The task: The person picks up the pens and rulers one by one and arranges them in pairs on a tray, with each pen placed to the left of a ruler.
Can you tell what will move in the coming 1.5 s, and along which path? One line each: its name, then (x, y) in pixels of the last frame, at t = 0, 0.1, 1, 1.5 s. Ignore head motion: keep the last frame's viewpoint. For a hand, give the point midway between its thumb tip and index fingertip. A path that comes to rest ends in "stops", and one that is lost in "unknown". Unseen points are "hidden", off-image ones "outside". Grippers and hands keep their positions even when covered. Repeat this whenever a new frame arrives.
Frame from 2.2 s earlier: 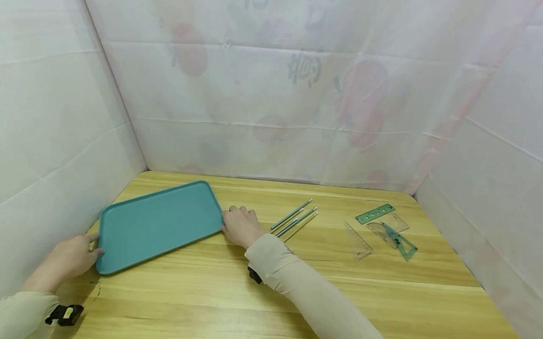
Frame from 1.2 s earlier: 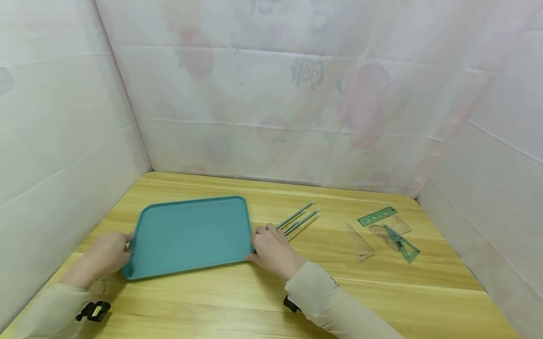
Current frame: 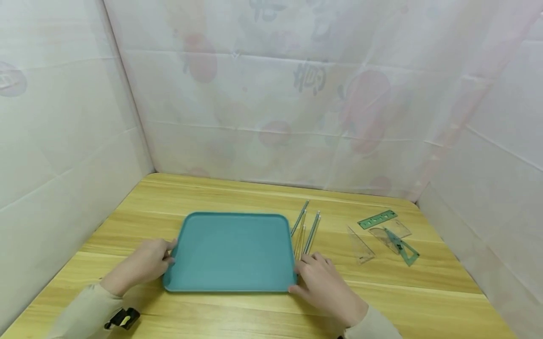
teal plastic tray: (233, 251) (237, 253) (264, 267) hidden
left hand: (181, 252) (184, 253) (212, 263) unknown
right hand: (300, 287) (303, 289) (332, 311) unknown

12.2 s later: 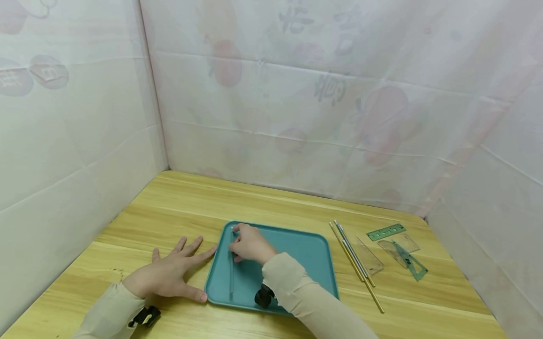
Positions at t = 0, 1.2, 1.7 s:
teal pencil: (232, 263) (220, 263) (220, 262)

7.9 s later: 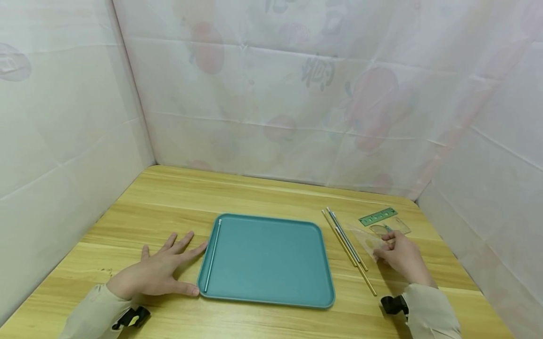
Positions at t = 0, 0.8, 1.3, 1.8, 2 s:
right hand: (390, 247) (393, 241) (390, 237) (383, 230) unknown

